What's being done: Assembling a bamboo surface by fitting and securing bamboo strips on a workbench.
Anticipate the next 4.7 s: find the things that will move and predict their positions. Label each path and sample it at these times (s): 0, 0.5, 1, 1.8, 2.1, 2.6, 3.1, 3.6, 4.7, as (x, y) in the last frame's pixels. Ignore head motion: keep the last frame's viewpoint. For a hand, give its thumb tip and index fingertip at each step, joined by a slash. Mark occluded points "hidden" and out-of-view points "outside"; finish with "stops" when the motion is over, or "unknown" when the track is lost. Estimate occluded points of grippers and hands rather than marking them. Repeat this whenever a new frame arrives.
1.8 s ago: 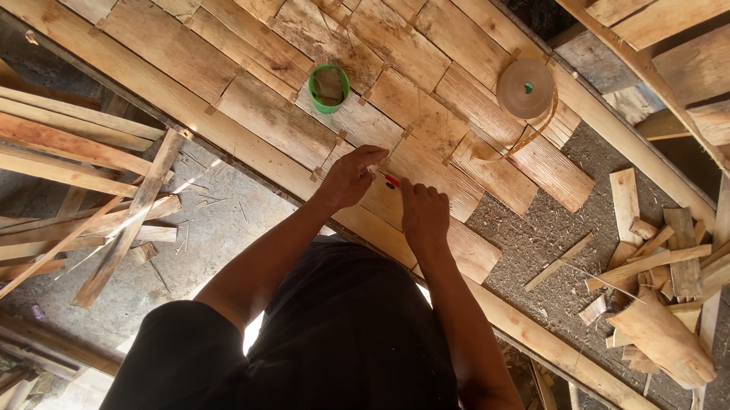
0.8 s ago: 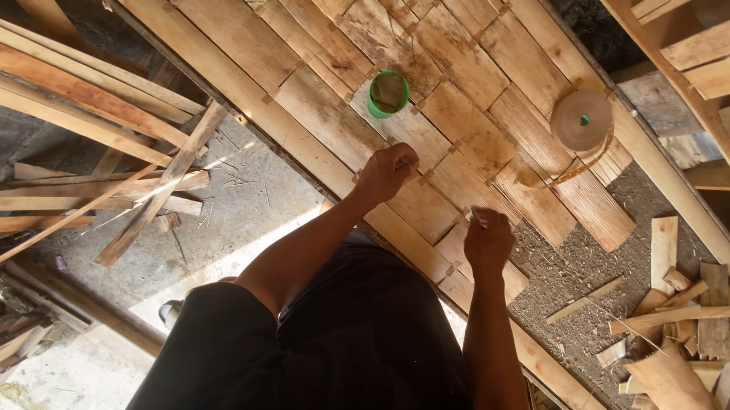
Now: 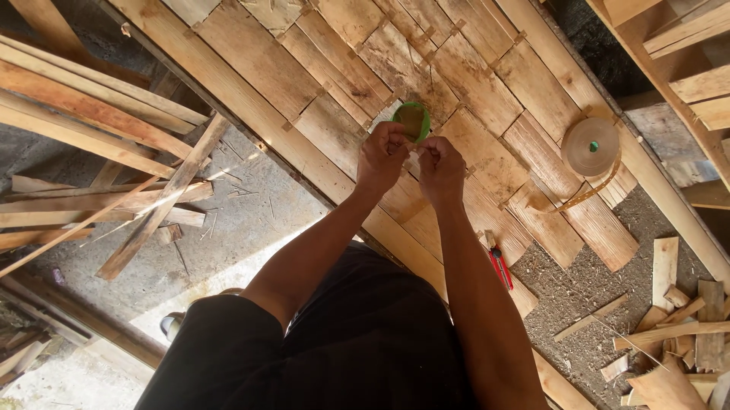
short strip of brown paper tape: (415, 146) (399, 124) (409, 128) (413, 136) (413, 125) (414, 131) (398, 117) (395, 119) (392, 120)
left hand: (410, 145)/(403, 128) (388, 119)/(382, 105) (408, 124)/(375, 116) (407, 124)/(374, 113) (395, 115)/(377, 105) (405, 126)/(400, 128) (398, 118)/(389, 122) (395, 118)/(389, 123) (390, 113)/(382, 113)
right hand: (422, 150)/(421, 149) (413, 127)/(414, 123) (411, 127)/(428, 120) (415, 129)/(430, 125) (422, 127)/(438, 123) (421, 129)/(435, 125) (415, 157)/(408, 114) (407, 158)/(404, 116) (405, 156)/(414, 116)

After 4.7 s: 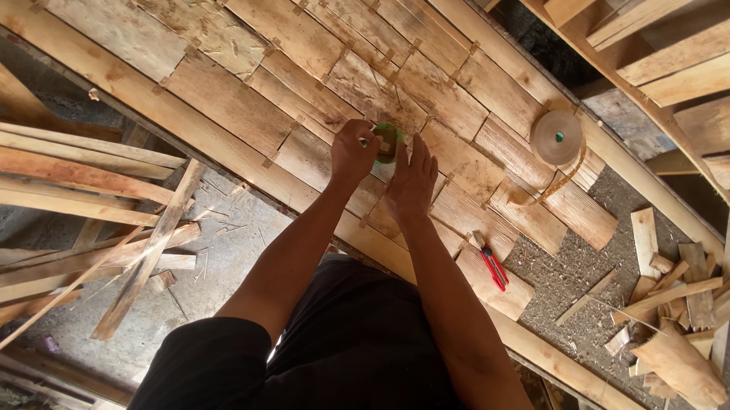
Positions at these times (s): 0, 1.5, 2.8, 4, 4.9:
short strip of brown paper tape: (382, 145) (535, 213) (494, 147) (486, 148) (487, 147)
left hand: (379, 138)/(372, 139) (485, 196)/(484, 168) stops
right hand: (400, 177)/(403, 139) (528, 215)/(542, 205) (490, 144)/(500, 124) (479, 144)/(500, 135) (480, 142)/(500, 137)

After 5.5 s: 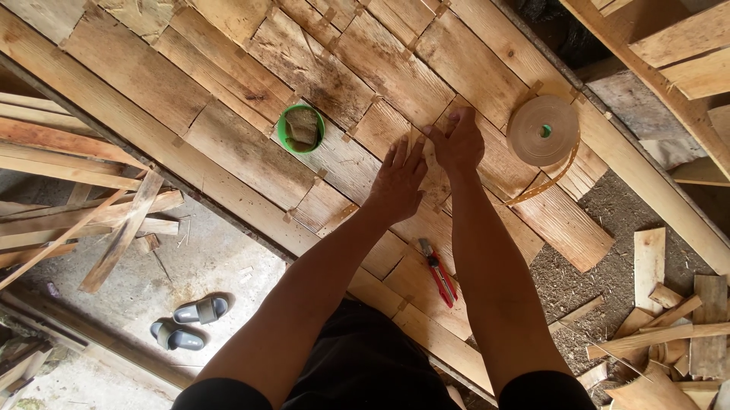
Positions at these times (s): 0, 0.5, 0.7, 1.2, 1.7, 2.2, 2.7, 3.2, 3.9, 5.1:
red utility knife: (439, 276) (439, 276) (439, 276) (439, 276) (439, 276) (439, 276) (439, 276) (428, 275) (431, 274) (337, 246)
left hand: (424, 195)/(421, 156) (422, 192)/(420, 155) (421, 193)/(419, 154) (422, 191)/(419, 155) (421, 186)/(421, 154) (416, 180)/(415, 158) (303, 238)/(303, 233) (315, 231)/(321, 225) (320, 232)/(329, 221) (315, 237)/(333, 221)
right hand: (425, 128)/(452, 118) (430, 122)/(453, 116) (427, 125)/(451, 118) (418, 139)/(450, 114) (504, 163)/(506, 158) (491, 317)/(498, 313) (461, 311)/(472, 307) (416, 283)/(435, 268) (424, 290)/(441, 283) (359, 267)/(349, 244)

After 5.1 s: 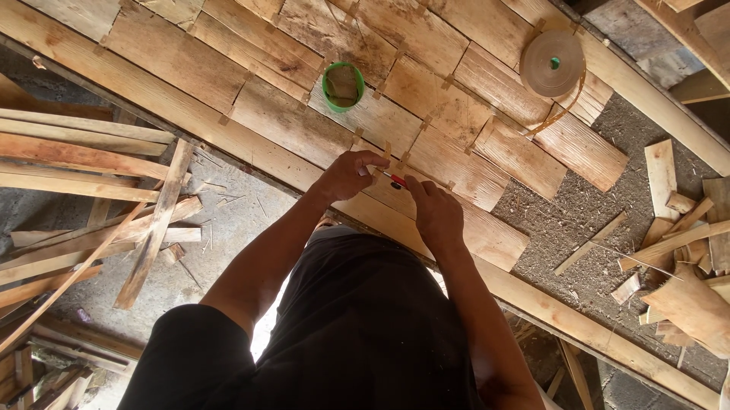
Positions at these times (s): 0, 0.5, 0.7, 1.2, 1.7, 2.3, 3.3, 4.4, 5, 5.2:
red utility knife: (398, 181) (397, 181) (396, 182) (391, 181) (447, 199) (460, 213) stops
short strip of brown paper tape: (386, 154) (386, 152) (385, 152) (386, 150) (378, 156) (368, 166) (353, 114) (346, 85) stops
left hand: (373, 181)/(387, 163) (375, 179)/(387, 163) (373, 179)/(386, 163) (375, 179)/(387, 160) (369, 184)/(366, 159) (371, 165)/(369, 152) (346, 110)/(343, 109) (348, 81)/(324, 83) (337, 74)/(326, 83) (351, 81)/(325, 84)
right hand: (421, 197)/(409, 177) (421, 198)/(408, 177) (420, 198)/(407, 177) (412, 201)/(401, 175) (446, 213)/(455, 197) (457, 223)/(473, 206) (362, 111)/(361, 113) (351, 85)/(358, 94) stops

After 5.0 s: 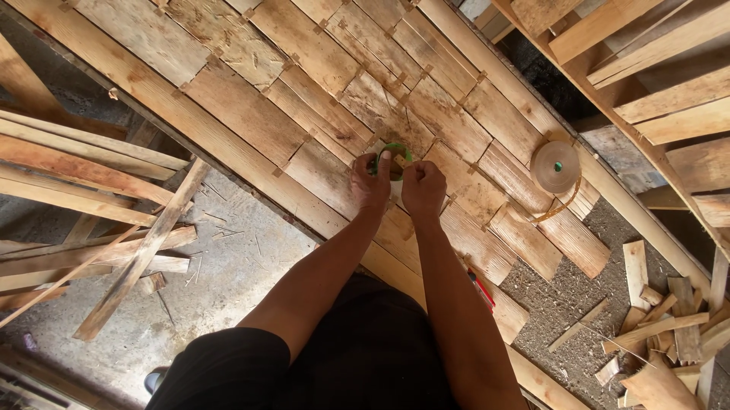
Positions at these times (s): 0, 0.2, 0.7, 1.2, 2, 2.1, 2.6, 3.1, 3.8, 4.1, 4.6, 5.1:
short strip of brown paper tape: (400, 164) (397, 162) (410, 164) (409, 169) (402, 166) (403, 164) (388, 157) (389, 159) (388, 159) (384, 162) (404, 176) (458, 193)
left hand: (389, 153)/(375, 157) (401, 161)/(375, 158) (396, 156)/(373, 155) (400, 159)/(394, 160) (395, 161)/(391, 156) (393, 161)/(387, 153) (387, 154)/(382, 150) (385, 158)/(381, 147) (384, 155)/(379, 146) (378, 155)/(375, 146) (398, 173)/(387, 165) (450, 190)/(440, 181)
right hand: (409, 164)/(410, 171) (402, 165)/(406, 173) (418, 167)/(420, 172) (411, 164)/(412, 170) (419, 165)/(417, 166) (422, 166)/(419, 167) (391, 178)/(398, 156) (391, 182)/(406, 156) (385, 191)/(392, 160) (385, 188)/(397, 160) (420, 188)/(434, 171) (468, 197)/(480, 184)

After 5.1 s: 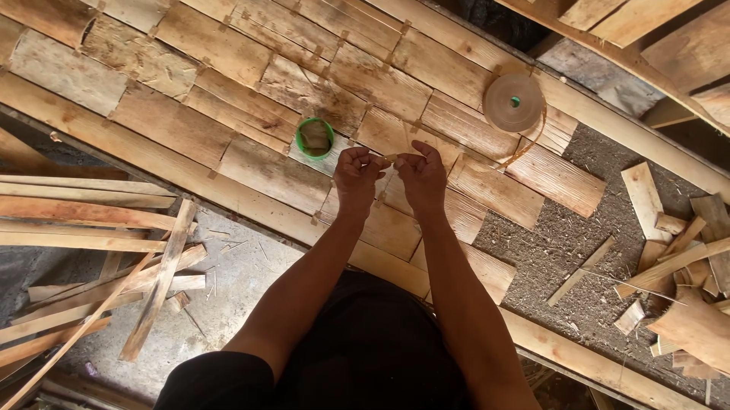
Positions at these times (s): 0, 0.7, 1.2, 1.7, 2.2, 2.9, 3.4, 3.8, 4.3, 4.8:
short strip of brown paper tape: (389, 159) (451, 117) (456, 92) (450, 94) stops
left hand: (379, 158)/(368, 151) (416, 142)/(404, 129) (446, 147)/(441, 117) (455, 140)/(451, 106) (457, 138)/(450, 104) (467, 137)/(452, 98) (466, 139)/(449, 97) (467, 137)/(450, 96) (471, 133)/(452, 96) (470, 138)/(450, 102)
right hand: (399, 161)/(412, 144) (459, 114)/(470, 105) (461, 89)/(471, 70) (453, 88)/(461, 69) (454, 87)/(461, 73) (453, 89)/(462, 71) (447, 85)/(467, 67) (449, 83)/(469, 68) (448, 87)/(467, 63) (449, 85)/(470, 61)

